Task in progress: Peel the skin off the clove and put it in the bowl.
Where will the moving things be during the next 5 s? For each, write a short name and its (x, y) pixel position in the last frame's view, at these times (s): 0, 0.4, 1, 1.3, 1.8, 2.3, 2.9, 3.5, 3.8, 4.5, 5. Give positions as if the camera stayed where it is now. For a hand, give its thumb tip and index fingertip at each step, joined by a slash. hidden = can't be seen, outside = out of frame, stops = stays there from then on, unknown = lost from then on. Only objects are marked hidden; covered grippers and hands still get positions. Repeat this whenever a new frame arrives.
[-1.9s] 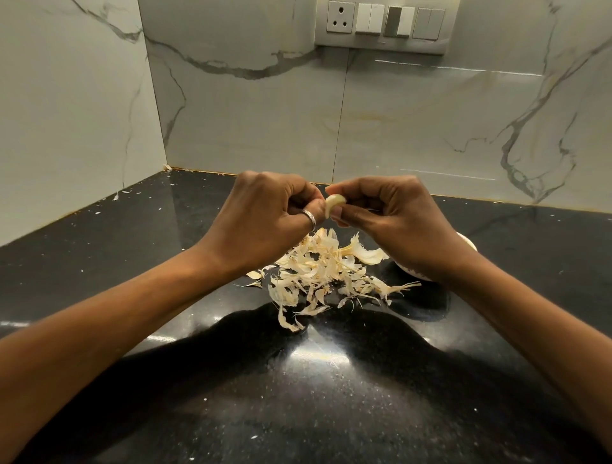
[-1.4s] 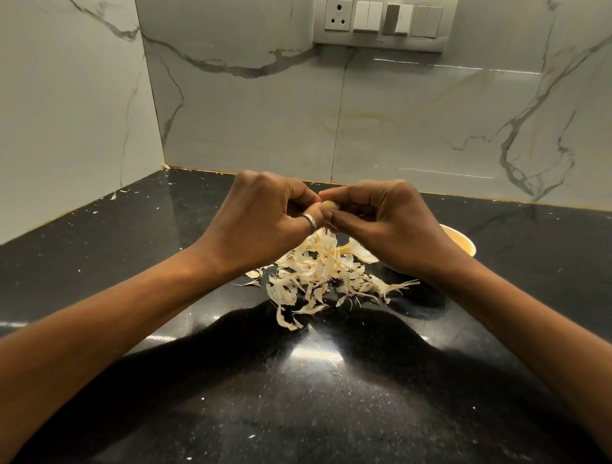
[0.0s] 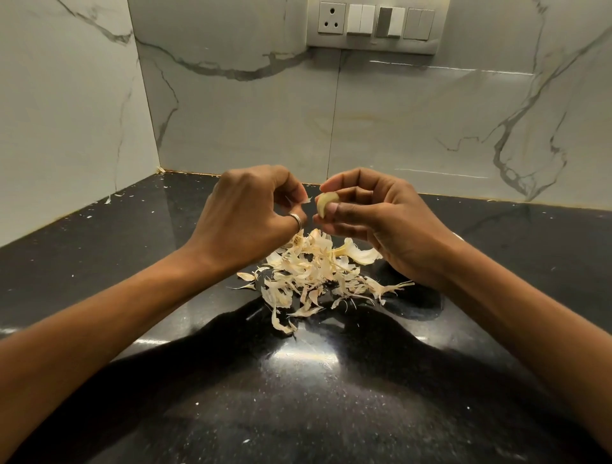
pale garlic clove: (326, 203) (331, 200) (329, 199) (326, 207) (338, 198) (355, 200) hidden hidden hidden hidden hidden
left hand: (299, 206)/(301, 197) (308, 204)/(305, 200) (326, 206)/(319, 188) (317, 196)/(317, 189) (313, 205)/(295, 204) (312, 208)/(313, 205) (303, 203)/(307, 196) (292, 197)/(304, 195) (291, 199)/(303, 191) (308, 220)/(310, 201) (308, 235)/(315, 214)
right hand: (334, 213)/(325, 196) (339, 202)/(330, 185) (341, 208)/(319, 191) (339, 213)/(316, 194) (350, 202)/(329, 181) (358, 209)/(350, 196) (424, 247)/(400, 245) (313, 216)/(307, 214) (315, 236)/(302, 234) (310, 216)/(307, 206) (306, 218)/(304, 215)

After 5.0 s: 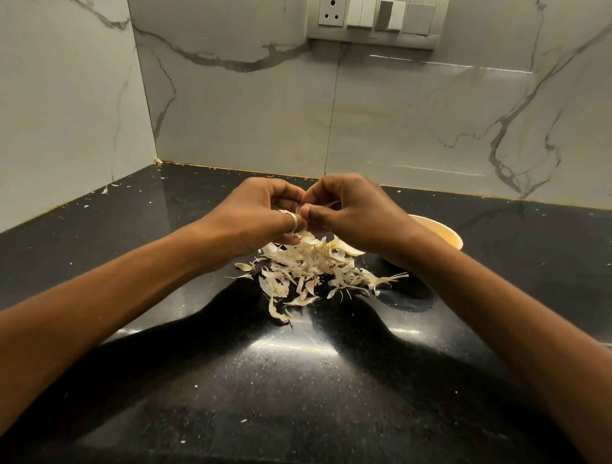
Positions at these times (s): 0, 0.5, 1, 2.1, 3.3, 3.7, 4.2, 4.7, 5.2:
small garlic clove: (301, 214) (303, 209) (303, 202) (306, 207) (304, 227) (302, 217) (303, 212) (305, 210) (307, 201)
left hand: (306, 226)/(313, 206) (302, 221)/(310, 204) (305, 214)/(308, 203) (303, 221)/(307, 213) (297, 235)/(309, 245) (287, 230)/(306, 241) (285, 225)/(311, 226) (296, 223)/(312, 227) (302, 214)/(308, 207)
right hand: (304, 210)/(302, 207) (314, 234)/(308, 217) (307, 205)/(306, 204) (314, 201)/(305, 204) (311, 222)/(305, 228) (306, 211)/(308, 221) (306, 204)/(312, 219) (311, 197)/(307, 208) (319, 198)/(309, 200)

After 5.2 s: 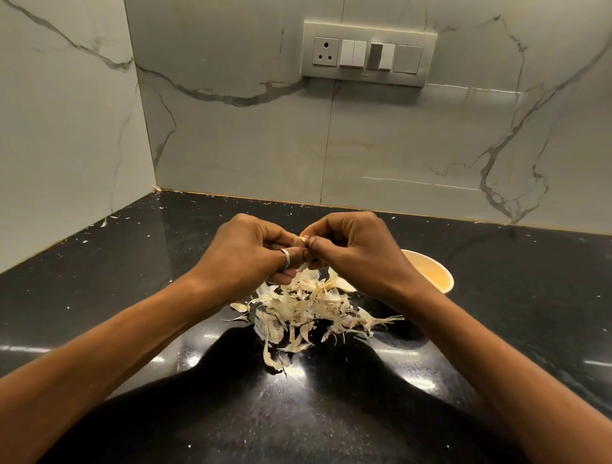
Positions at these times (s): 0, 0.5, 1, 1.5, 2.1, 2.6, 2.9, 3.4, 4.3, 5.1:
small garlic clove: (301, 242) (299, 248) (297, 256) (304, 244) (306, 230) (306, 227) (304, 227) (295, 232) (296, 247) (299, 248)
left hand: (297, 255)/(303, 248) (297, 260)/(308, 262) (291, 262)/(303, 275) (306, 254)/(317, 255) (302, 240)/(315, 232) (294, 227)/(300, 215) (300, 228)/(303, 223) (291, 218)/(302, 231) (293, 228)/(300, 249) (295, 231)/(305, 253)
right hand: (313, 239)/(304, 242) (306, 248)/(301, 250) (300, 251)/(301, 258) (310, 246)/(311, 244) (305, 240)/(302, 225) (306, 237)/(301, 223) (314, 226)/(308, 224) (309, 232)/(300, 229) (304, 250)/(309, 258) (304, 248)/(319, 263)

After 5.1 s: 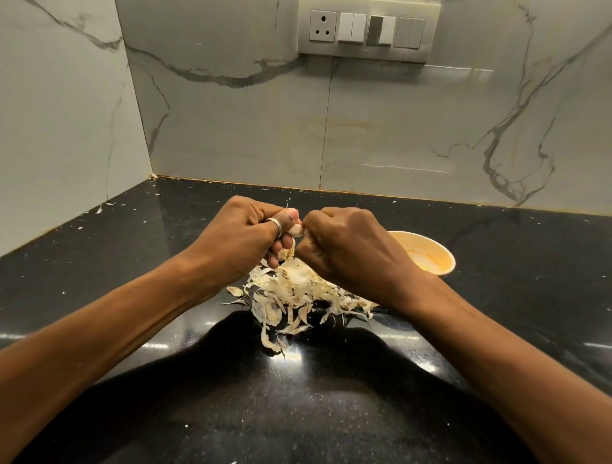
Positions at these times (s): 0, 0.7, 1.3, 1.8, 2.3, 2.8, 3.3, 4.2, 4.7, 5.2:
small garlic clove: (295, 229) (293, 225) (294, 236) (298, 227) (298, 227) (292, 211) (303, 203) (304, 213) (306, 210) (313, 200)
left hand: (292, 211)/(302, 234) (288, 208)/(301, 230) (292, 216)/(296, 240) (295, 210)/(308, 231) (294, 211)/(312, 219) (283, 203)/(297, 215) (289, 204)/(296, 209) (297, 213)/(300, 208) (290, 208)/(297, 210) (282, 209)/(289, 215)
right hand: (301, 228)/(317, 245) (303, 224)/(311, 244) (299, 235)/(319, 258) (311, 221)/(307, 249) (316, 219)/(311, 231) (292, 233)/(298, 211) (303, 214)/(297, 202) (309, 220)/(302, 209) (311, 218)/(303, 206) (315, 204)/(309, 191)

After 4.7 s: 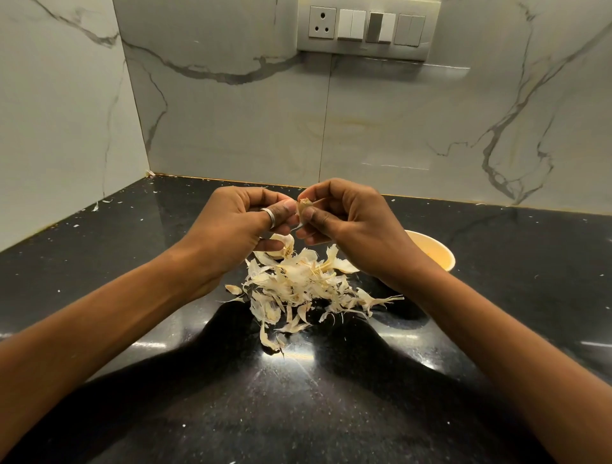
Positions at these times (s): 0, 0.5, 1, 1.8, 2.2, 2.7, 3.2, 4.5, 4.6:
small garlic clove: (305, 208) (313, 197) (312, 199) (303, 208) (303, 210) (313, 200) (303, 207) (298, 212) (299, 210)
left hand: (289, 206)/(297, 208) (281, 207)/(289, 213) (280, 221)/(296, 213) (296, 217)/(297, 215) (296, 204)/(294, 210) (284, 204)/(282, 217) (292, 207)/(290, 216) (287, 214)/(288, 223) (284, 211)/(289, 219)
right hand: (310, 216)/(302, 204) (314, 201)/(309, 189) (314, 204)/(310, 192) (305, 218)/(304, 198) (305, 223)/(298, 205) (315, 209)/(308, 192) (306, 217)/(298, 199) (304, 219)/(302, 208) (309, 218)/(303, 207)

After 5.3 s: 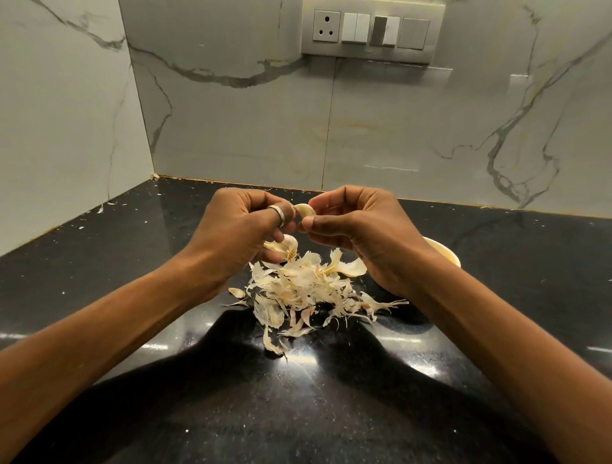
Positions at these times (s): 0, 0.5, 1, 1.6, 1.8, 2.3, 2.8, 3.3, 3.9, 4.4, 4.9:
small garlic clove: (304, 211) (300, 213) (300, 214) (305, 214) (313, 207) (319, 204) (305, 213) (299, 216) (305, 210) (301, 219) (299, 223)
left hand: (286, 209)/(294, 214) (285, 211)/(291, 216) (286, 215)/(290, 223) (288, 217)/(296, 227) (286, 217)/(294, 228) (284, 207)/(288, 230) (309, 215)/(302, 220) (289, 213)/(297, 226) (305, 212)/(299, 216) (298, 212)/(299, 210) (301, 215)/(295, 219)
right hand: (308, 228)/(310, 212) (302, 231)/(306, 213) (305, 224)/(308, 215) (314, 213)/(308, 213) (319, 207)/(312, 209) (324, 204)/(320, 203) (313, 217)/(307, 203) (310, 215)/(303, 207) (310, 218)/(301, 202) (305, 228)/(300, 213) (304, 232)/(299, 219)

